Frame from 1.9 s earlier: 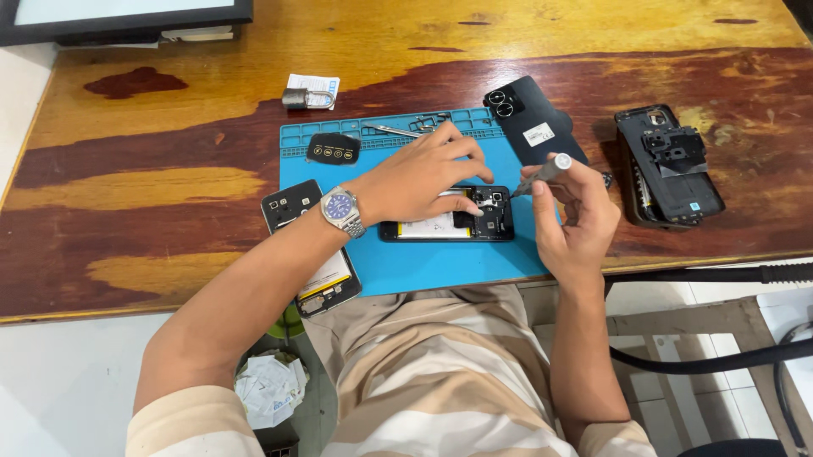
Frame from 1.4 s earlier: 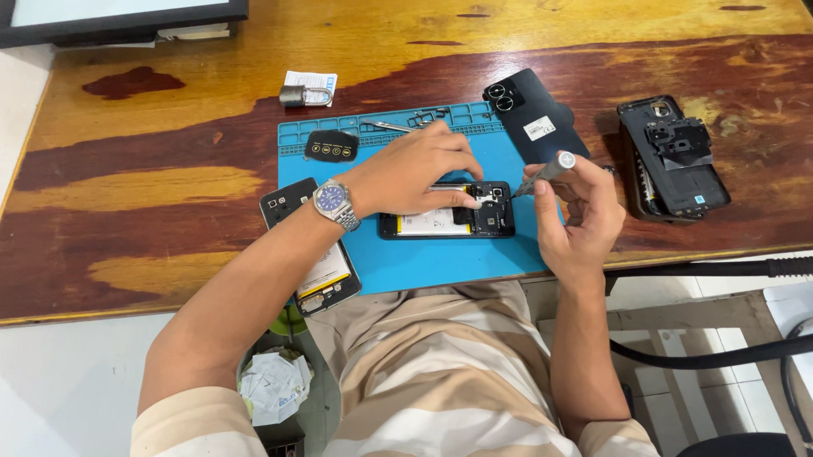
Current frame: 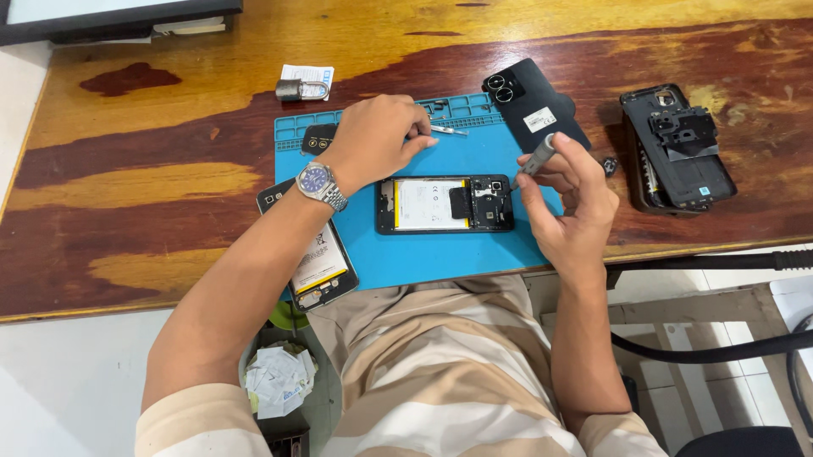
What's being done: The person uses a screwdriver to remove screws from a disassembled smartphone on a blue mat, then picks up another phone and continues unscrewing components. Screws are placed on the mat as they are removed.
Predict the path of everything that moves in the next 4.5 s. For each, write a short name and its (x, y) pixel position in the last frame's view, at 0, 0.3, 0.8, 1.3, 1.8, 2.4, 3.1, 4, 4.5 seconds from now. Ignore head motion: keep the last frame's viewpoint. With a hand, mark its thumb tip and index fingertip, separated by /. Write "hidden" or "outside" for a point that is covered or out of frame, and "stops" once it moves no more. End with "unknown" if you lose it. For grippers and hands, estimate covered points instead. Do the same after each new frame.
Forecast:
silver precision screwdriver: (537, 157) (538, 157) (535, 164) (532, 162) (533, 166) (529, 169) (517, 168) (528, 177) (517, 179)
left hand: (432, 142)/(423, 136) (427, 141)/(421, 137) (425, 131)/(422, 129) (430, 141)/(417, 139) (432, 122)/(420, 124) (437, 129)/(426, 127) (430, 134)/(417, 132) (455, 133)/(443, 140) (461, 135)/(446, 155)
right hand: (521, 175)/(559, 135) (519, 172)/(559, 135) (520, 177)/(554, 142) (526, 179)/(549, 142) (528, 179)/(551, 145) (522, 180)/(547, 145) (500, 185)/(529, 148) (523, 184)/(574, 177) (515, 185)/(552, 183)

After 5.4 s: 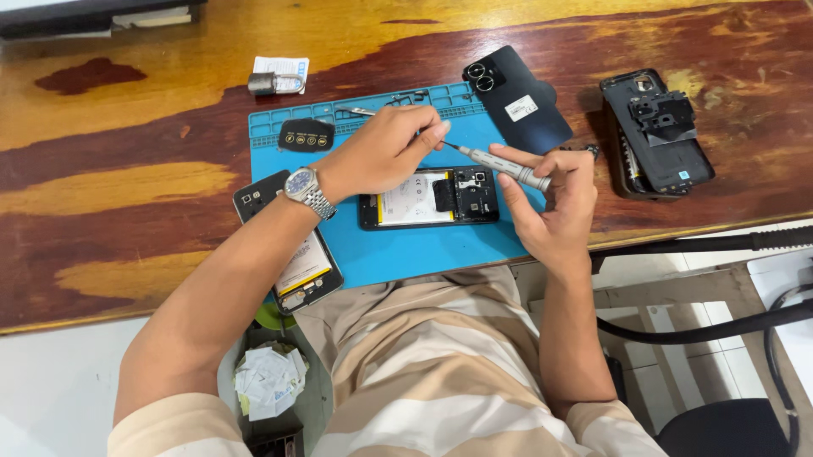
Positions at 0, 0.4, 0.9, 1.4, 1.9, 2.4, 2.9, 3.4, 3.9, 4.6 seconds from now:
silver precision screwdriver: (503, 165) (510, 165) (545, 152) (533, 149) (523, 150) (518, 145) (518, 147) (523, 152) stops
left hand: (446, 129)/(432, 145) (454, 136)/(440, 141) (452, 139)/(449, 141) (412, 119)/(431, 114) (398, 95)/(404, 93) (411, 109)/(408, 111) (397, 99)/(402, 99) (388, 111)/(387, 105) (401, 116)/(387, 103) (324, 110)/(289, 91)
right hand: (502, 174)/(541, 167) (508, 174)/(548, 169) (540, 155)/(592, 141) (530, 157)/(564, 131) (521, 157)/(544, 131) (515, 167)/(536, 127) (510, 168)/(536, 127) (517, 163)/(548, 132) stops

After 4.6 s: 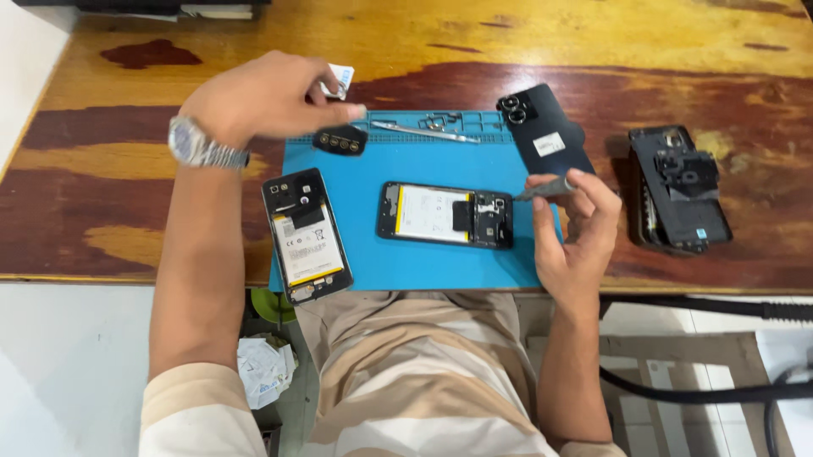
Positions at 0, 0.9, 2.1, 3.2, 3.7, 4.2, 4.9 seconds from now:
silver precision screwdriver: (547, 189) (520, 208) (495, 220) (550, 235) (499, 246) (496, 235) (477, 257)
opened smartphone with silver edges: (306, 236) (292, 229) (270, 166) (350, 194) (339, 192) (404, 201) (402, 205)
left hand: (358, 117)/(329, 95) (342, 271)/(262, 254) (278, 198)/(283, 181) (376, 203)/(342, 166) (307, 220)/(348, 166) (378, 190)/(420, 183) (440, 217)/(388, 169)
right hand: (535, 198)/(574, 173) (509, 212)/(518, 192) (504, 223)/(494, 197) (525, 223)/(512, 200) (472, 241)/(471, 225) (468, 234)/(469, 208) (449, 276)/(459, 233)

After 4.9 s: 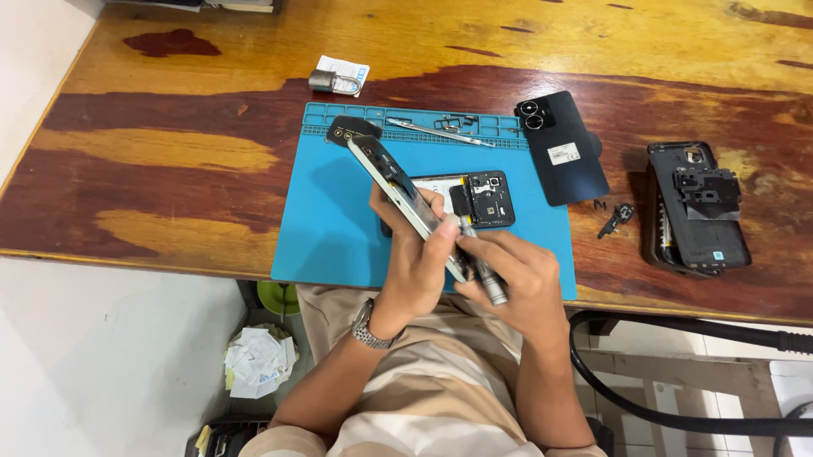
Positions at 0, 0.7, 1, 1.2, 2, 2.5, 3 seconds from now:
silver precision screwdriver: (481, 264) (488, 261) (489, 240) (483, 233) (536, 269) (537, 258) (484, 276)
opened smartphone with silver edges: (409, 207) (411, 211) (415, 195) (416, 186) (392, 191) (400, 200) (408, 219)
left hand: (446, 221)/(397, 170) (449, 224)/(444, 214) (442, 219)/(424, 182) (431, 207)/(431, 191) (375, 194)/(391, 177) (391, 194)/(384, 164) (411, 208)/(409, 173)
right hand: (453, 281)/(465, 239) (463, 274)/(467, 238) (476, 258)/(473, 220) (476, 256)/(476, 214) (576, 226)/(588, 224) (497, 241)/(486, 232) (459, 276)/(453, 265)

